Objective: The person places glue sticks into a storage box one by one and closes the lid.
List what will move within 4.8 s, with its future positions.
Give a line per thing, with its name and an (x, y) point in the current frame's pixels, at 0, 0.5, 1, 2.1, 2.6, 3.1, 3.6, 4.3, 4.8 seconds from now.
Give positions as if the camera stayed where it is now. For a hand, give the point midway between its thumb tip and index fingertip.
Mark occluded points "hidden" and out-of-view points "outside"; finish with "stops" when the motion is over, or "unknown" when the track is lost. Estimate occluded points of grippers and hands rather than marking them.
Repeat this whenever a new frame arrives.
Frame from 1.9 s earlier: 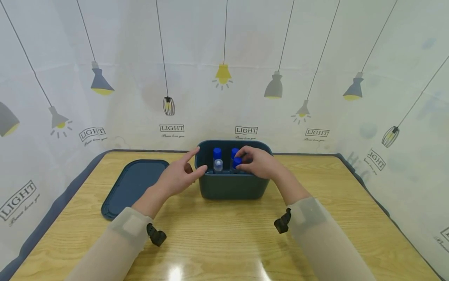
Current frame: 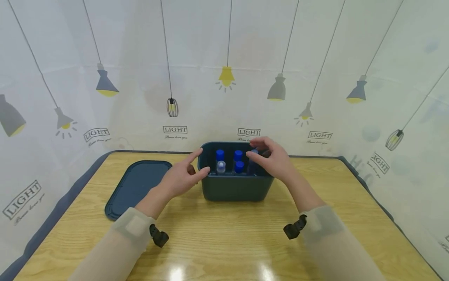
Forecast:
dark blue box lid: (138, 189) (138, 189) (138, 189) (138, 189) (138, 189) (138, 189) (140, 189) (139, 183) (141, 178)
left hand: (208, 158) (208, 158) (209, 158) (148, 170) (123, 189) (120, 193) (119, 190) (122, 180) (125, 171)
right hand: (249, 148) (272, 157) stops

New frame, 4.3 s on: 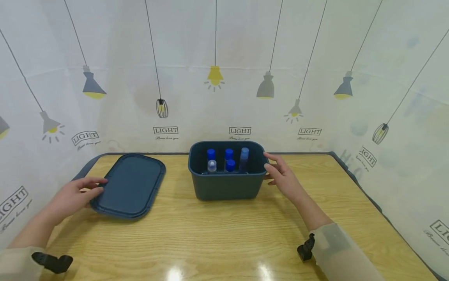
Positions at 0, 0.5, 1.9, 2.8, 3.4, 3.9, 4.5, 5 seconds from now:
dark blue box lid: (129, 185) (131, 180) (174, 131) (218, 125) (230, 132) (231, 138) (228, 149) hidden
left hand: (112, 182) (115, 173) (154, 127) (197, 119) (208, 127) (211, 134) (207, 159) unknown
right hand: (264, 158) (263, 158) (264, 158) (264, 158) (270, 139) (263, 133) (261, 156) unknown

